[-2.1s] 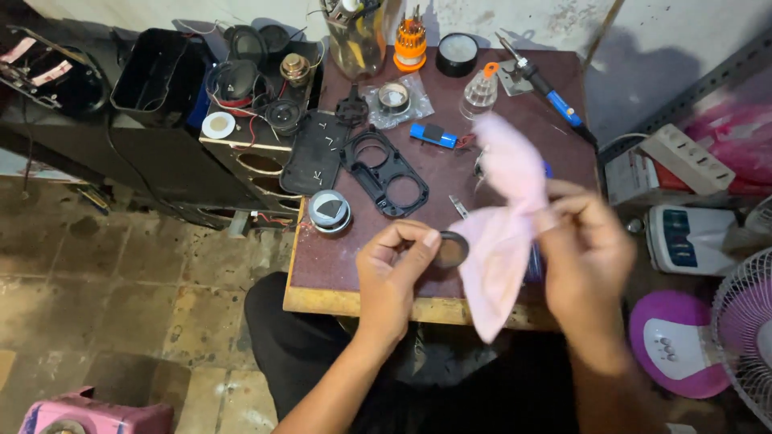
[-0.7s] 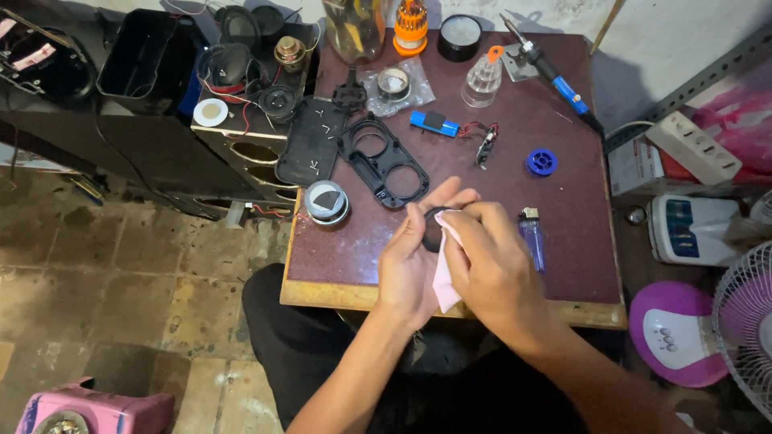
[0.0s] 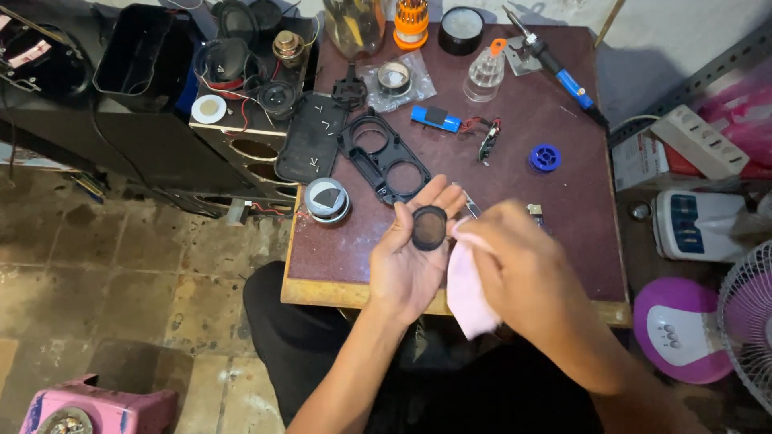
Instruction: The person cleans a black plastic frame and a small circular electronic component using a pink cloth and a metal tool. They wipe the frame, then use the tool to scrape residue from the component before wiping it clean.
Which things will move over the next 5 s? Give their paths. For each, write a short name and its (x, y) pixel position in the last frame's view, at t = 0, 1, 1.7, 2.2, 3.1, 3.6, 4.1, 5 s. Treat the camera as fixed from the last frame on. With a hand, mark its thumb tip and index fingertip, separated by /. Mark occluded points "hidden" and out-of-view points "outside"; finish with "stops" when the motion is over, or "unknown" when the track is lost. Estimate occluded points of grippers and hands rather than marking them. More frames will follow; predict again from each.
pink cloth: (469, 287) (459, 280) (487, 276) (468, 286) (471, 271) (479, 265) (468, 260) (488, 284)
small black circular speaker diaphragm: (428, 228) (439, 225) (452, 230) (453, 226) (459, 219) (454, 215) (449, 215) (456, 218)
left hand: (403, 203)/(443, 183) (428, 220)/(438, 170) (444, 219)/(449, 224) (440, 214)/(450, 221) (457, 209)/(459, 215) (469, 207)/(463, 216) (454, 207)/(452, 222) (442, 210)/(443, 203)
right hand: (474, 241)/(453, 230) (456, 227)/(453, 215) (481, 229)/(478, 218) (475, 242)/(477, 236) (482, 225)/(488, 224) (480, 218)/(483, 215) (475, 221)/(479, 219) (484, 229)/(491, 204)

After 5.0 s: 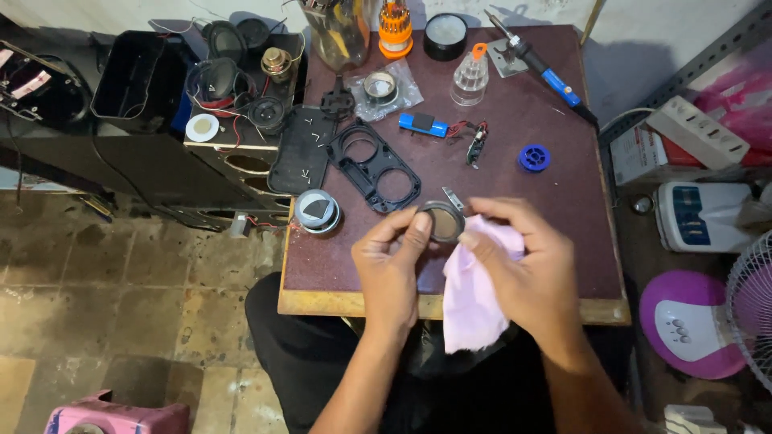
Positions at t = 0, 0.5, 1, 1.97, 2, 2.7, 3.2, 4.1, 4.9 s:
pink cloth: (474, 287) (500, 288) (485, 271) (461, 279) (459, 268) (508, 296) (505, 290) (470, 305) (485, 300)
small black circular speaker diaphragm: (442, 222) (458, 245) (448, 235) (438, 226) (439, 228) (453, 232) (458, 240) (439, 224) (443, 221)
left hand: (427, 215)/(428, 208) (448, 232)/(451, 233) (435, 226)/(435, 240) (431, 226)/(432, 231) (431, 227)/(432, 231) (431, 232)/(439, 227) (443, 249)/(441, 246) (433, 227)/(431, 239) (434, 222)/(441, 237)
right hand: (467, 232)/(473, 206) (478, 231)/(470, 230) (486, 214)/(476, 195) (465, 234)/(449, 239) (471, 222)/(455, 223) (472, 237)/(470, 241) (470, 234)/(479, 222) (452, 253)/(437, 251) (466, 231)/(461, 222)

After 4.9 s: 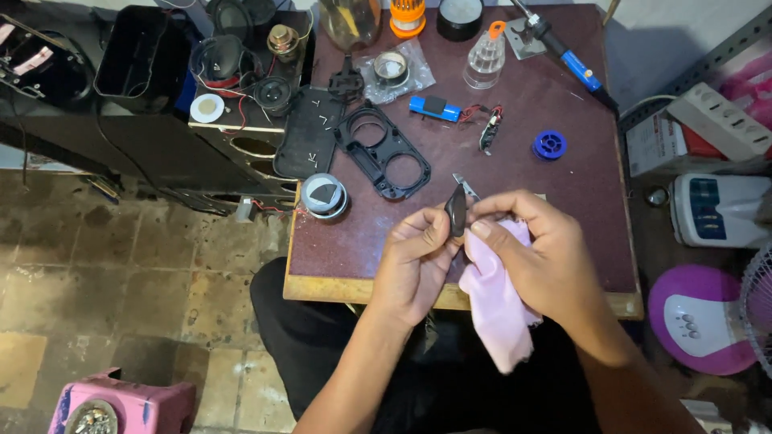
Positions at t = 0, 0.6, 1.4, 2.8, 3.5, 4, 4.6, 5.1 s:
pink cloth: (498, 293) (546, 290) (502, 281) (478, 272) (466, 267) (468, 260) (494, 301) (533, 299)
small black circular speaker diaphragm: (457, 211) (480, 231) (466, 228) (447, 219) (447, 210) (444, 207) (453, 219) (476, 239)
left hand: (447, 212)/(454, 228) (466, 240)/(466, 233) (452, 222)/(443, 234) (443, 216)/(446, 218) (445, 217)/(446, 217) (440, 222)/(443, 215) (443, 218)/(457, 208) (465, 237)/(457, 239)
right hand: (480, 222)/(475, 212) (497, 227)/(493, 222) (476, 220)/(485, 205) (480, 228)/(473, 208) (471, 249)/(447, 235) (476, 238)/(440, 219) (475, 231)/(468, 223) (490, 241)/(494, 244)

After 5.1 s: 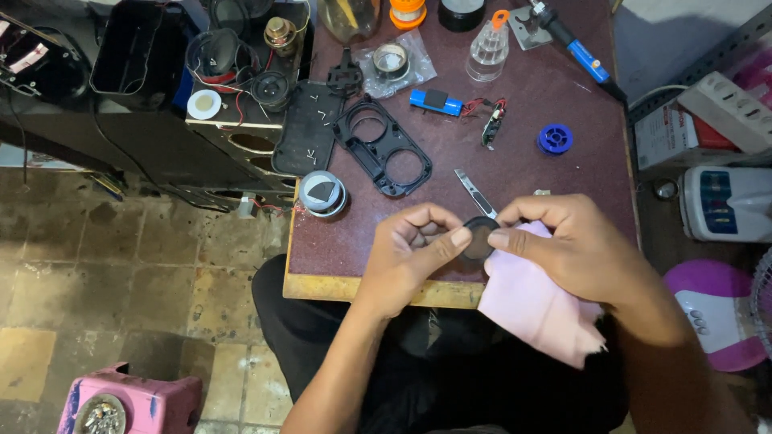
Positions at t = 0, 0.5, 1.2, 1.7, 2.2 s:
pink cloth: (537, 299) (516, 276) (509, 257) (472, 248) (479, 256)
small black circular speaker diaphragm: (479, 237) (472, 234) (460, 227) (447, 218) (445, 216)
left hand: (467, 236)/(459, 238) (465, 235)/(458, 246) (455, 233)/(448, 235) (442, 221)/(439, 223) (437, 218)/(441, 220)
right hand: (493, 240)/(497, 242) (484, 222)/(496, 204) (503, 222)/(501, 213) (482, 254)/(467, 258) (489, 230)/(481, 227)

